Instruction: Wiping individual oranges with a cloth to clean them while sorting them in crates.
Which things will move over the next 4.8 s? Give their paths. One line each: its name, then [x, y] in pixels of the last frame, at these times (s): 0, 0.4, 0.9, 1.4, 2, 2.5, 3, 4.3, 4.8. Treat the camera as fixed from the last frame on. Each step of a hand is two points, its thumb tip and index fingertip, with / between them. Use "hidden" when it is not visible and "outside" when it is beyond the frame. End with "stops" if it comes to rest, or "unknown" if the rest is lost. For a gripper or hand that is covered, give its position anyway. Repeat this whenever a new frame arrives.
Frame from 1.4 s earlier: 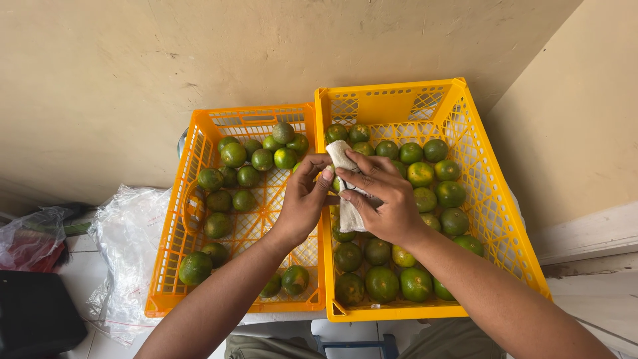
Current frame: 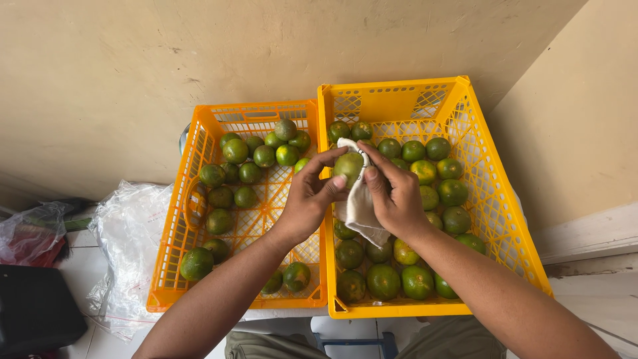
green orange: [348, 169] [348, 171] [341, 171] [344, 168] [342, 162] [336, 158] [335, 159] [349, 169] [348, 165]
white cloth: [363, 199] [360, 202] [350, 193] [352, 192] [355, 196] [356, 194] [350, 191] [362, 200] [359, 200]
left hand: [343, 176]/[344, 149] [348, 181]/[349, 152] [338, 169]/[339, 153] [338, 172]/[340, 151] [329, 168]/[338, 150] [321, 161]/[332, 145] [330, 167]/[330, 148] [343, 172]/[345, 147] [346, 179]/[337, 143]
right hand: [370, 170]/[359, 144] [362, 177]/[354, 150] [348, 185]/[343, 158] [351, 180]/[346, 151] [360, 174]/[354, 145] [359, 173]/[350, 148] [351, 181]/[340, 159] [370, 172]/[357, 145] [366, 173]/[359, 142]

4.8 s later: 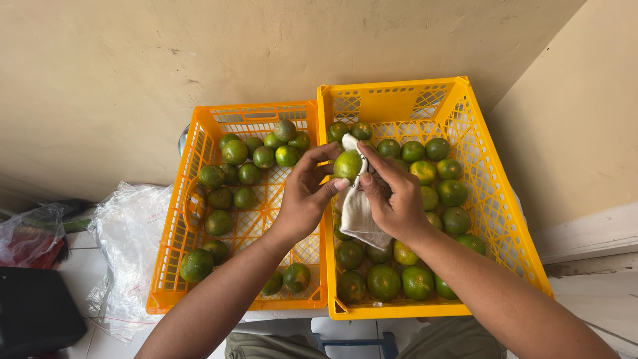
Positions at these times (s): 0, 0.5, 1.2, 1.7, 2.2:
green orange: [348, 166] [345, 170] [338, 177] [343, 174] [340, 171]
left hand: [345, 179]/[337, 143] [335, 170]/[344, 152] [322, 161]/[337, 160] [330, 168]/[340, 160] [327, 168]/[334, 155]
right hand: [366, 173]/[358, 143] [366, 174]/[359, 143] [342, 190]/[337, 158] [348, 184]/[344, 150] [343, 188]/[340, 155]

